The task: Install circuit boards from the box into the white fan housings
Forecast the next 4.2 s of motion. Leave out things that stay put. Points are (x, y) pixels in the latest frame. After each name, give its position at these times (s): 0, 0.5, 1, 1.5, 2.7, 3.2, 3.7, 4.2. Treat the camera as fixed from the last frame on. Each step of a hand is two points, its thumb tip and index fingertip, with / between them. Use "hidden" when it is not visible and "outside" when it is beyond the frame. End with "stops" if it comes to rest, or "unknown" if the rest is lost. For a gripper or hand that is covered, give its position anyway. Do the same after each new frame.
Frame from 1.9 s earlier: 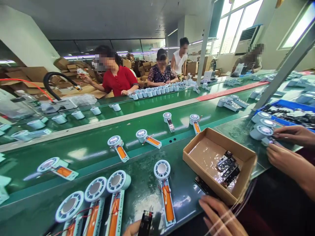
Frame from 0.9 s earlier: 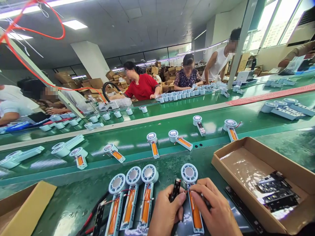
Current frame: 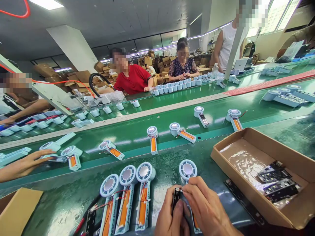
left hand: (184, 196)/(183, 190) (181, 199)/(180, 188) (183, 197)/(184, 189) (185, 198)/(185, 189) (181, 199)/(184, 203) (180, 198)/(176, 183) (181, 201)/(181, 183) (177, 195)/(177, 179)
right hand: (190, 192)/(182, 195) (190, 195)/(184, 202) (189, 195)/(184, 200) (194, 196)/(186, 196) (187, 198)/(190, 210) (189, 191)/(185, 198) (188, 191)/(189, 204) (198, 185)/(192, 188)

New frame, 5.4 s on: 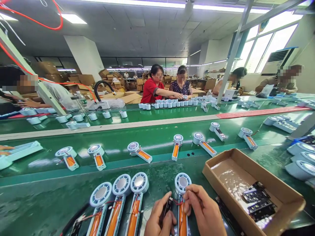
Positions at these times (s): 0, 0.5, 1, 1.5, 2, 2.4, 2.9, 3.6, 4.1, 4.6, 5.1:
black circuit board: (166, 210) (165, 211) (168, 215) (168, 216) (169, 216) (173, 214) (172, 219) (200, 197) (200, 210) (200, 210) (199, 207)
left hand: (170, 208)/(169, 193) (170, 211)/(169, 193) (172, 215)/(173, 198) (169, 215)/(170, 197) stops
right hand: (190, 194)/(184, 195) (181, 219)/(182, 224) (186, 193)/(181, 194) (181, 203)/(175, 212) (179, 205)/(176, 218) (178, 205)/(174, 216) (178, 211)/(169, 212) (198, 200)/(202, 202) (202, 216)/(191, 196) (195, 211)/(186, 203) (198, 209)/(192, 196)

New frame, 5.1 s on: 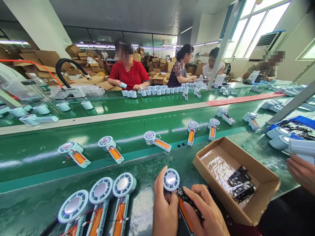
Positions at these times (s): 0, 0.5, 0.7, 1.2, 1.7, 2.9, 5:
black circuit board: (190, 203) (185, 205) (184, 202) (185, 203) (184, 202) (188, 211) (164, 136)
white fan housing with orange battery: (179, 196) (178, 196) (178, 196) (179, 196) (177, 192) (184, 200) (161, 131)
white fan housing with orange battery: (111, 147) (111, 147) (111, 147) (111, 147) (111, 147) (132, 146) hidden
left hand: (173, 190)/(164, 169) (172, 193)/(162, 171) (172, 194)/(163, 172) (175, 192)/(165, 170) (175, 190)/(162, 168) (143, 150)/(138, 148) unknown
right hand: (188, 204)/(183, 192) (186, 207)/(181, 191) (185, 206)/(180, 190) (189, 209)/(184, 191) (189, 215)/(181, 203) (183, 209)/(180, 207) (235, 178)/(229, 176)

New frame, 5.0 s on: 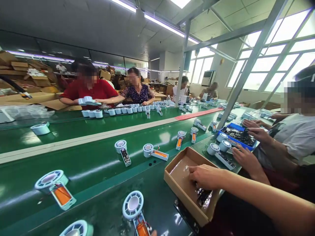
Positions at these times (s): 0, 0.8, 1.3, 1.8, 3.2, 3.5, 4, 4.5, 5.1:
black circuit board: hidden (166, 226) hidden hidden outside outside outside outside outside
right hand: (198, 184)/(194, 184) (182, 220)/(179, 214) unknown

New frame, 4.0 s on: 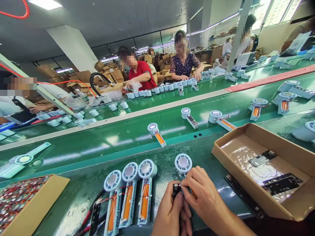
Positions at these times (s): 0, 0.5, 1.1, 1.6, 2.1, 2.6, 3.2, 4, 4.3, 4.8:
left hand: (186, 190)/(187, 190) (184, 190)/(188, 196) (184, 193)/(188, 197) (180, 188)/(175, 175) (182, 190)/(181, 191) (180, 187)/(178, 181) (179, 188)/(178, 178) (181, 194)/(182, 179) (179, 189)/(179, 175) (179, 188)/(177, 173)
right hand: (185, 183)/(183, 190) (183, 188)/(186, 200) (183, 187)/(184, 197) (187, 181)/(183, 173) (184, 182)/(179, 188) (185, 182)/(182, 190) (182, 185)/(185, 198) (182, 193)/(189, 206) (185, 181)/(177, 187) (186, 180)/(181, 183)

